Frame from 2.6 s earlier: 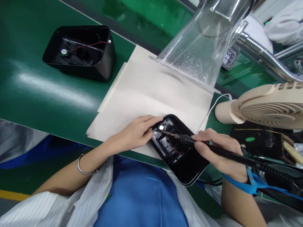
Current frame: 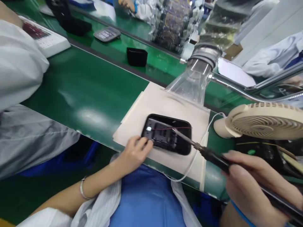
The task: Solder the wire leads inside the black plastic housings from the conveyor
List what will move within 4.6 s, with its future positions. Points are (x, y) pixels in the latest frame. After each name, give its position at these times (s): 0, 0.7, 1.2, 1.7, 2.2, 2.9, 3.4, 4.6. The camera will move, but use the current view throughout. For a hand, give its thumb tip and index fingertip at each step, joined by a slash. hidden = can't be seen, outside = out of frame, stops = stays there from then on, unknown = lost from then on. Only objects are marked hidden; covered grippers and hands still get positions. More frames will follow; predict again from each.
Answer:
black soldering iron: (227, 166) (213, 159) (209, 153) (209, 151) (209, 148) (211, 151) (207, 149) (205, 146)
black plastic housing: (167, 134) (187, 150) (188, 151) (187, 151) (187, 151) (184, 157) stops
left hand: (143, 146)/(150, 145) (171, 159)/(166, 146) (172, 161)/(167, 139) (172, 161)/(168, 139) (171, 159)/(167, 139) (159, 138)/(163, 136) stops
right hand: (228, 162)/(226, 158) (197, 145)/(192, 147) (195, 143)/(191, 146) (196, 142)/(191, 146) (197, 141)/(194, 145) (198, 146)/(197, 147) (195, 145)/(195, 148) (195, 142)/(194, 147)

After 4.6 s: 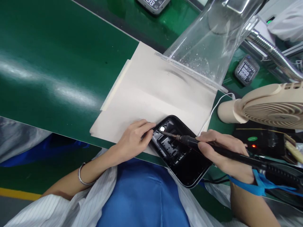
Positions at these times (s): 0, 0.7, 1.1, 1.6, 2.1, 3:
black soldering iron: (214, 148) (221, 149) (223, 158) (225, 169) (215, 164) (212, 158)
right hand: (200, 141)/(199, 147) (205, 144)/(203, 144) unknown

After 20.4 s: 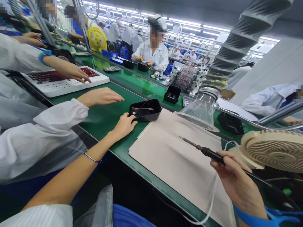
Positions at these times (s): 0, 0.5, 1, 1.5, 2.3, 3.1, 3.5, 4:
black soldering iron: (215, 156) (227, 182) (225, 172) (226, 172) (223, 170) (222, 168) (236, 167) (229, 167)
black plastic housing: (145, 110) (186, 162) (201, 172) stops
left hand: (136, 121)/(136, 118) (165, 174)/(165, 170) (185, 189)/(180, 166) (184, 186)/(178, 162) (185, 183)/(178, 162) (186, 181)/(179, 162) (177, 164)/(172, 150) (174, 158)/(177, 152)
right hand: (223, 156)/(221, 155) (230, 183)/(229, 175) (214, 164)/(209, 166) (218, 163)/(212, 164) (213, 162)/(210, 166) (213, 160)/(210, 166) (243, 165)/(235, 161) (224, 161)/(219, 162)

